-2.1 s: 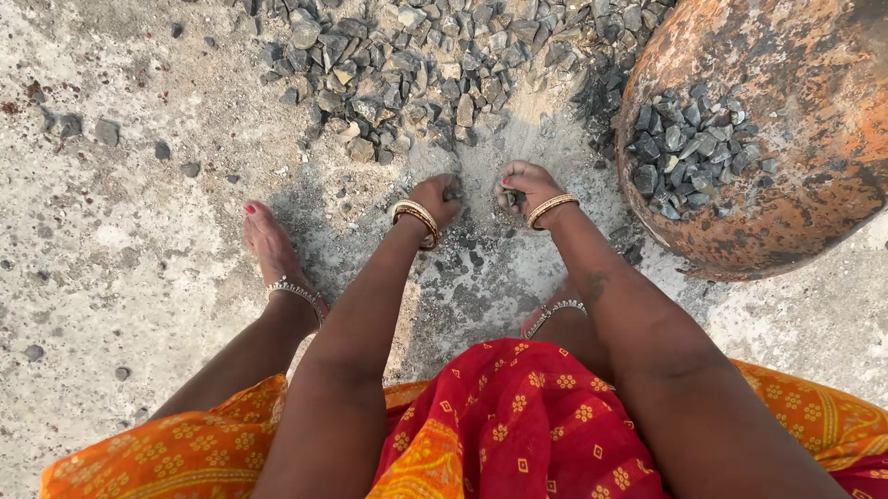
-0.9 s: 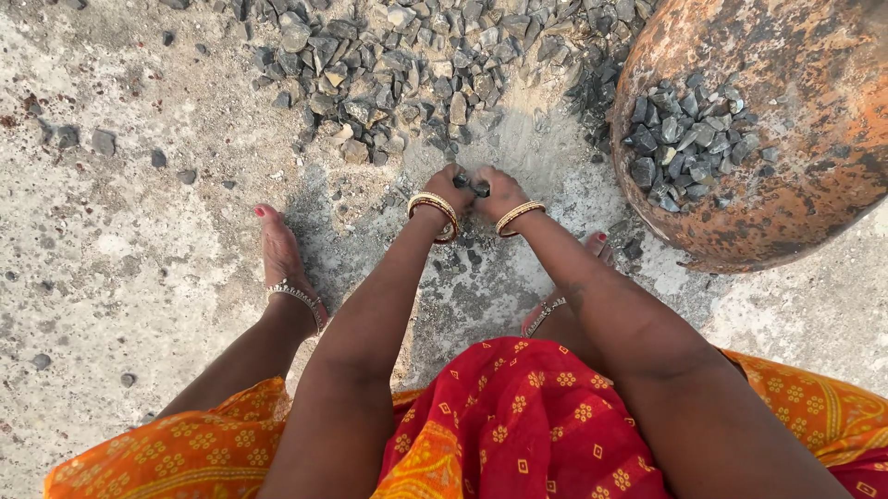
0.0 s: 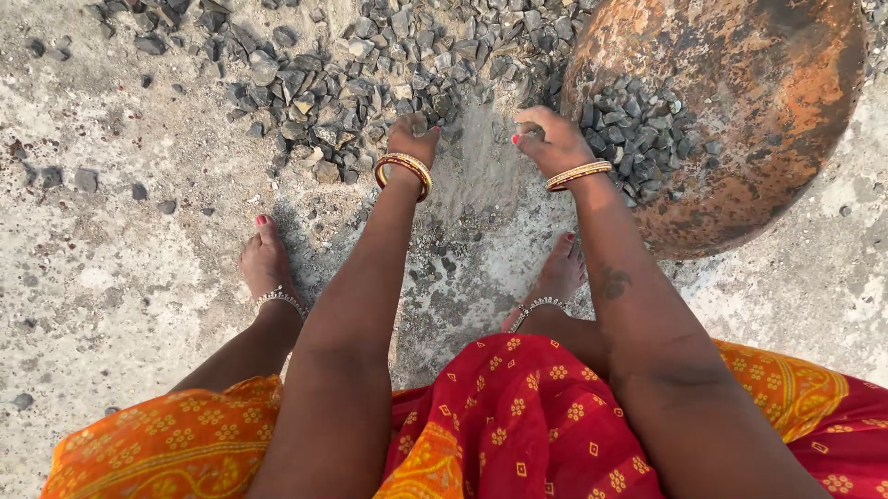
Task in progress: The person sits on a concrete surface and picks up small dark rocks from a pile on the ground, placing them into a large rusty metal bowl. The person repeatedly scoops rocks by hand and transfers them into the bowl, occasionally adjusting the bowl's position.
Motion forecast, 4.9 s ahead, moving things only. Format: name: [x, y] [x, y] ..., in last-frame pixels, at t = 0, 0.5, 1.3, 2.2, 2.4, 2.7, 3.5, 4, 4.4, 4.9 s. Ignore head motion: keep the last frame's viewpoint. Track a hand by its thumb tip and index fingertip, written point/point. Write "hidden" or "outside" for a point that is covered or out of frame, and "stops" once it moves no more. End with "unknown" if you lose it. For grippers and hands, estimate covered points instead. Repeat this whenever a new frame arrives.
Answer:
handful of small dark rocks: hidden hidden [386, 179] [425, 184] [439, 183] [534, 128] hidden hidden hidden hidden
left hand: [435, 129]/[417, 117] [413, 176]/[411, 146] [399, 162]/[399, 160] [423, 196]/[419, 175] [428, 157]/[429, 159] [503, 86]/[527, 100] [394, 140]/[379, 119] [434, 140]/[426, 102] [419, 176]/[434, 154] [407, 170]/[406, 168]
right hand: [519, 144]/[519, 122] [454, 163]/[451, 128] [439, 207]/[439, 175] [451, 196]/[454, 191] [458, 165]/[450, 168] [561, 106]/[548, 113] [526, 147]/[539, 129] [464, 128]/[466, 96] [465, 181]/[455, 167] [449, 199]/[439, 178]

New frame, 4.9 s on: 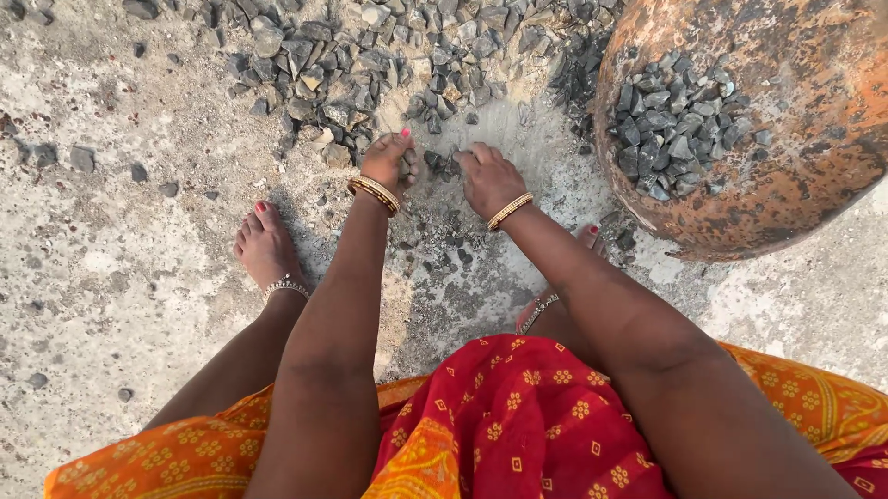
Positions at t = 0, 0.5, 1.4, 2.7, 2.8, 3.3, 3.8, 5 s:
handful of small dark rocks: [405, 166] [417, 150] [432, 132] [386, 148] [385, 152] [394, 144] [352, 130] [390, 160]
handful of small dark rocks: hidden [500, 156] [508, 165] [494, 161] [485, 166] [484, 169] [454, 162] [464, 181]
left hand: [423, 145]/[422, 142] [429, 162]/[424, 144] [438, 147]/[451, 123] [382, 129]/[389, 115] [380, 121]/[382, 122] [414, 148]/[420, 132] [366, 121]/[365, 117] [384, 170]/[395, 149]
right hand: [468, 180]/[458, 156] [491, 166]/[491, 151] [503, 148]/[499, 144] [499, 141]/[486, 149] [477, 138]/[473, 153] [470, 171]/[472, 170] [446, 172]/[453, 150] [451, 186]/[454, 184]

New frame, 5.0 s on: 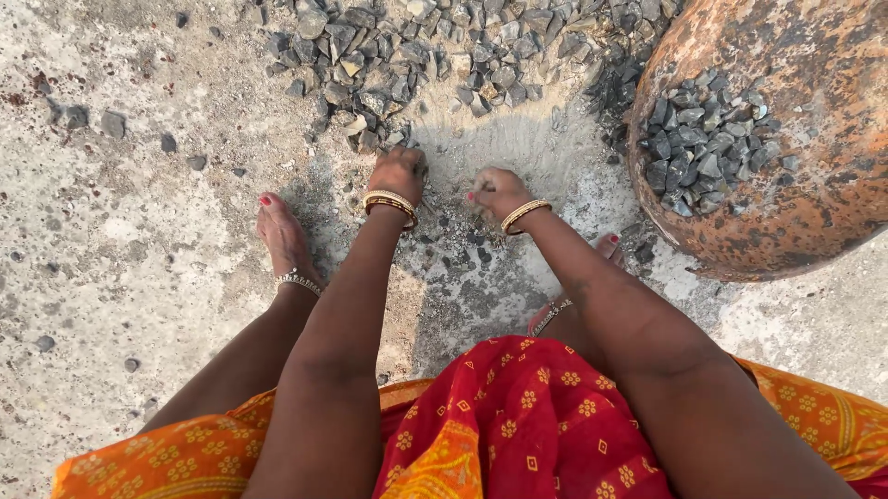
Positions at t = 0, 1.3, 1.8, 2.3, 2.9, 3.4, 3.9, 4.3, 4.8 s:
large rusty metal bowl: [778, 121] [778, 121] [778, 121] [778, 121] [778, 121] [764, 86] outside outside outside
handful of small dark rocks: [412, 166] [417, 207] [452, 205] [481, 193] hidden hidden hidden hidden hidden
handful of small dark rocks: [484, 190] [524, 208] [490, 216] [490, 194] hidden hidden hidden hidden hidden
left hand: [406, 176]/[417, 156] [443, 219]/[425, 182] [457, 216]/[465, 193] [478, 200]/[477, 185] [742, 206]/[734, 145] [434, 209]/[422, 196] [485, 113]/[480, 98] [548, 56]/[544, 45] [540, 20]/[537, 15]
right hand: [471, 194]/[474, 193] [506, 218]/[513, 192] [479, 239]/[491, 202] [483, 210]/[490, 188] [736, 218]/[741, 202] [728, 222]/[733, 207] [742, 134]/[733, 127] [742, 93]/[734, 85] [811, 105]/[805, 101]

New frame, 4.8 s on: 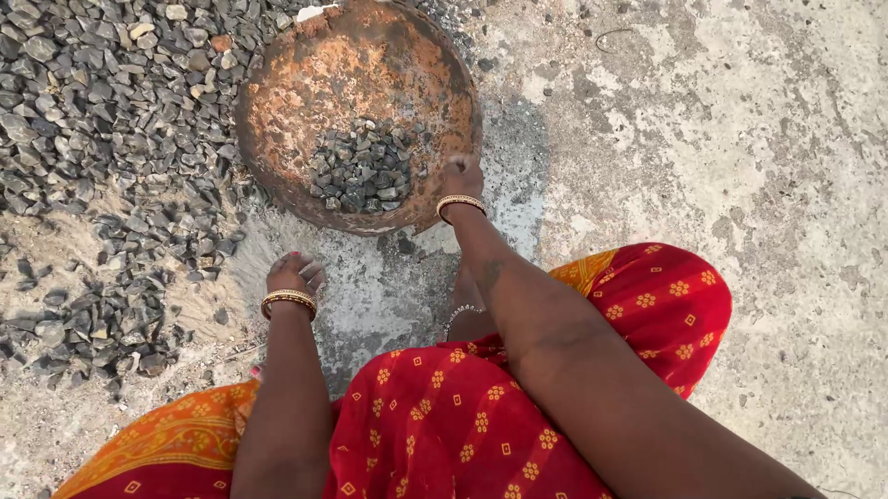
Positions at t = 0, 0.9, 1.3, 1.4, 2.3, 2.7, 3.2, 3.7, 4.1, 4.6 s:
large rusty metal bowl: [359, 116] [397, 183] [394, 193] [392, 194] [366, 153] [318, 109] [418, 177] [339, 88] [354, 174] [342, 159]
left hand: [295, 255]/[294, 252] [273, 254]/[284, 245] [261, 220]/[290, 206] [262, 213]/[291, 202] [216, 191]/[259, 171] [130, 150]/[180, 103] [263, 174]/[307, 153] [88, 111]/[154, 62] [189, 169]/[232, 144] [176, 155]/[220, 139]
right hand: [451, 160]/[449, 159] [520, 177]/[518, 189] [518, 191]/[519, 204] [517, 193]/[521, 206] [519, 152]/[500, 143] [514, 107]/[492, 98] [560, 169]/[548, 168] [546, 42]/[537, 34] [510, 110]/[507, 107] [504, 128]/[493, 124]

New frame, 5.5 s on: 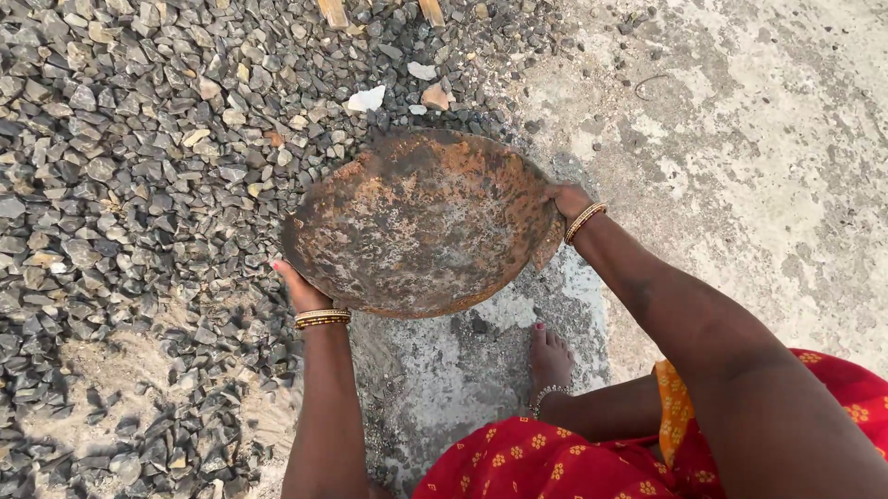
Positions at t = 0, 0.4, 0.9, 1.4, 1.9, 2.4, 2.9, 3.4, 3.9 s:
large rusty metal bowl: [422, 223] [451, 204] [444, 208] [446, 139] stops
left hand: [270, 263]/[301, 234] [312, 275]/[333, 255] [313, 325]/[326, 319] [301, 307]/[302, 308] [215, 396]/[219, 396] [286, 359]/[254, 360] [262, 347]/[215, 334] [282, 344]/[247, 330] [298, 338]/[279, 335]
right hand: [545, 191]/[539, 191] [568, 196]/[566, 193] [541, 238]/[560, 226] [399, 276]/[390, 255] [322, 276]/[319, 255] [361, 314]/[350, 302] [339, 254]/[322, 223] [355, 260]/[335, 240] [369, 271]/[346, 249]

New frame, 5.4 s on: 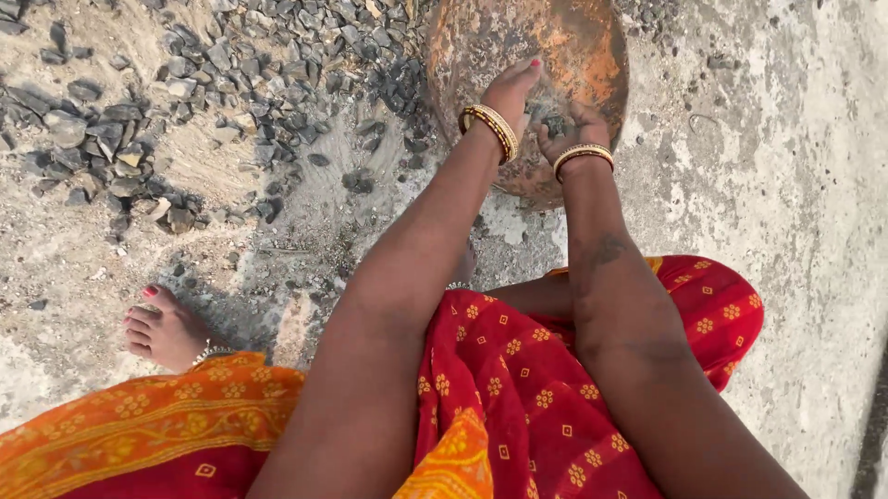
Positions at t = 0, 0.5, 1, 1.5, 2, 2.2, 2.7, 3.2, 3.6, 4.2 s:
handful of small dark rocks: [552, 125] [517, 124] stops
left hand: [537, 60]/[536, 55] [497, 102]/[497, 101] [296, 194]/[264, 174] [169, 161]/[143, 159] [271, 208]/[233, 174] [307, 247]/[286, 223] [345, 276]/[346, 266] [346, 296]/[329, 264] [348, 308]/[329, 268] [363, 270]/[349, 255]
right hand: [577, 100]/[568, 98] [511, 117]/[494, 117] [363, 197]/[362, 169] [308, 129]/[297, 68] [310, 205]/[304, 150] [333, 253]/[321, 215] [360, 292]/[342, 263] [394, 283]/[386, 238] [373, 294]/[361, 247] [359, 287]/[355, 256]

